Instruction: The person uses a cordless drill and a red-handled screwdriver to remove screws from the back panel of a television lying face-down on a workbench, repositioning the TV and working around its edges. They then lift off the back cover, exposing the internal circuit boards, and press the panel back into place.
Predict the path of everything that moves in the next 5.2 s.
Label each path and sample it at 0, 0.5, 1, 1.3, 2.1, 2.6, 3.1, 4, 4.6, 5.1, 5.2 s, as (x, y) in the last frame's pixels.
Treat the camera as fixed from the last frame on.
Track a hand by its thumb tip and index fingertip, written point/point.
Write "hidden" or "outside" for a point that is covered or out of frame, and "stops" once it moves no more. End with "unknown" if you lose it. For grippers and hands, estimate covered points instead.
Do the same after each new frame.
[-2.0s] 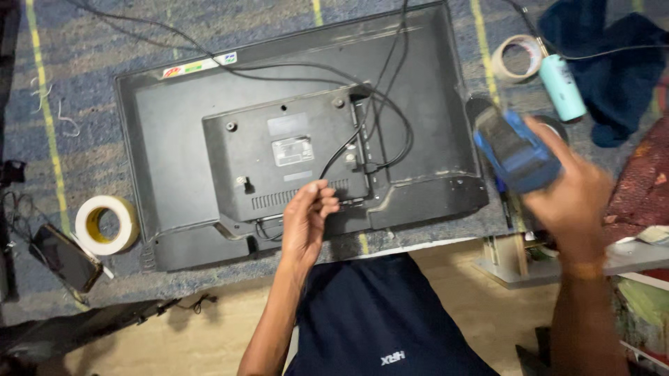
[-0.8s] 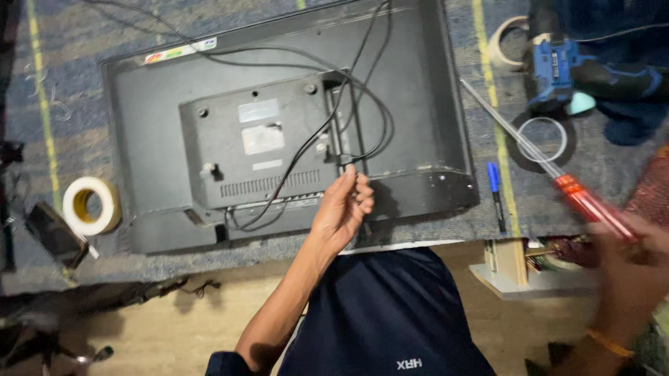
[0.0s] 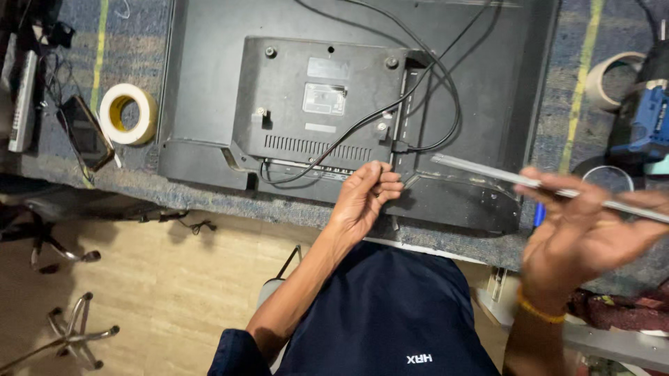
long red-handled screwdriver: (585, 196) (555, 222) (537, 237) (540, 214) (450, 187) (457, 192) (521, 198) (579, 289) outside (640, 283) (647, 268)
left hand: (373, 165)/(387, 168) (381, 173)/(395, 174) (369, 179)/(383, 188) (329, 197)/(338, 186) (328, 198)/(345, 196) (341, 196)/(359, 196) (346, 185)/(361, 184) (412, 183)/(417, 199) (427, 200)/(446, 198) (423, 204)/(443, 195) (425, 207)/(444, 195)
right hand: (587, 187)/(621, 186) (512, 204)/(529, 204) (465, 209)/(493, 210) (447, 197)/(467, 198) (390, 189)/(391, 176) (401, 191)/(405, 182) (469, 179)/(467, 181) (559, 270)/(560, 261) (612, 267)/(629, 276) (572, 235)/(584, 243) (575, 236)/(590, 232)

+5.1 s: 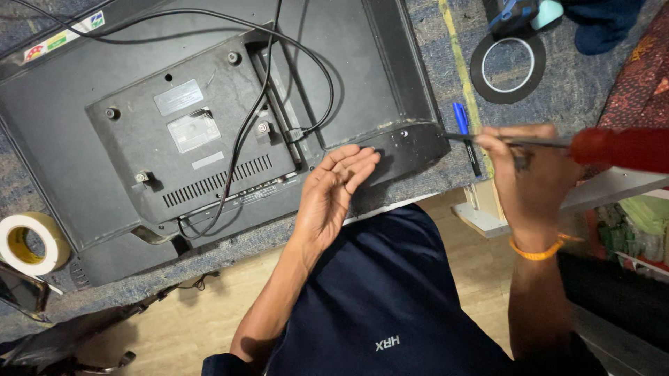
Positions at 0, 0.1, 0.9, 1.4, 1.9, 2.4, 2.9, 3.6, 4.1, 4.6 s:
long red-handled screwdriver: (559, 143) (557, 127) (531, 121) (554, 118) (549, 114) (548, 121) (545, 124) (519, 178) (536, 162) (544, 131)
left hand: (344, 171)/(358, 152) (346, 174)/(358, 152) (339, 164)/(354, 156) (341, 160)/(368, 165) (342, 159)/(354, 164) (353, 166)/(365, 163) (346, 163)/(355, 163) (335, 156)/(351, 157) (334, 160)/(346, 146) (314, 158)/(343, 160)
right hand: (484, 129)/(499, 130) (487, 129)/(497, 117) (483, 124)/(486, 114) (488, 120)/(502, 106) (498, 120)/(502, 114) (483, 122)/(488, 116) (484, 123)/(490, 121) (478, 170)/(508, 163) (486, 145)/(489, 145) (479, 122)/(489, 124)

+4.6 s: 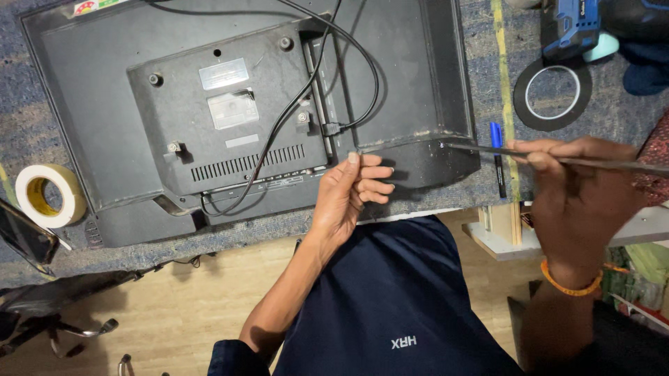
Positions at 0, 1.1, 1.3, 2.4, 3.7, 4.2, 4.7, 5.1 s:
long red-handled screwdriver: (601, 164) (577, 143) (567, 144) (560, 132) (498, 159) (491, 174) (458, 146) (419, 32)
left hand: (351, 155)/(378, 161) (357, 160)/(374, 148) (355, 158)/(368, 154) (334, 152)/(362, 149) (341, 158)/(358, 165) (330, 183)/(345, 181) (294, 149)/(326, 142) (309, 163)/(335, 163)
right hand: (534, 145)/(542, 149) (491, 130)/(502, 115) (488, 138)/(498, 124) (496, 123)/(504, 127) (480, 153)/(498, 135) (459, 167)/(485, 161) (417, 137)/(451, 128) (358, 53)/(382, 43)

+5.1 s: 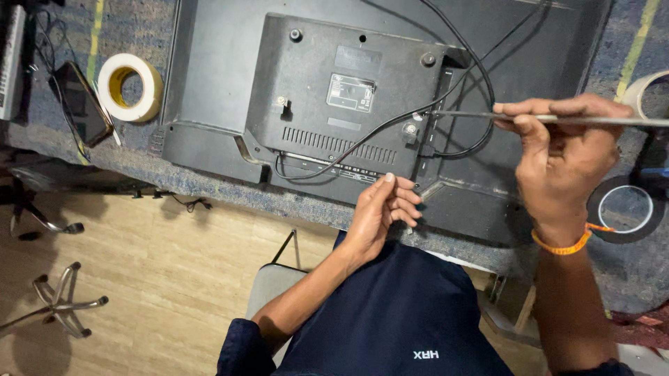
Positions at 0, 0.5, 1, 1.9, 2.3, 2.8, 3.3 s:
long red-handled screwdriver: (596, 120) (510, 50) (497, 63) (517, 59) (520, 54) (667, 26) (592, 161)
left hand: (389, 175)/(411, 185) (379, 175)/(400, 184) (373, 173)/(394, 182) (369, 171)/(390, 181) (371, 171)/(392, 181) (365, 176)/(385, 185) (208, 172)/(216, 166)
right hand: (521, 109)/(552, 112) (446, 76)/(472, 62) (446, 77)/(460, 69) (447, 81)/(460, 77) (452, 84)/(451, 72) (537, 82)/(551, 72) (569, 196)/(580, 194)

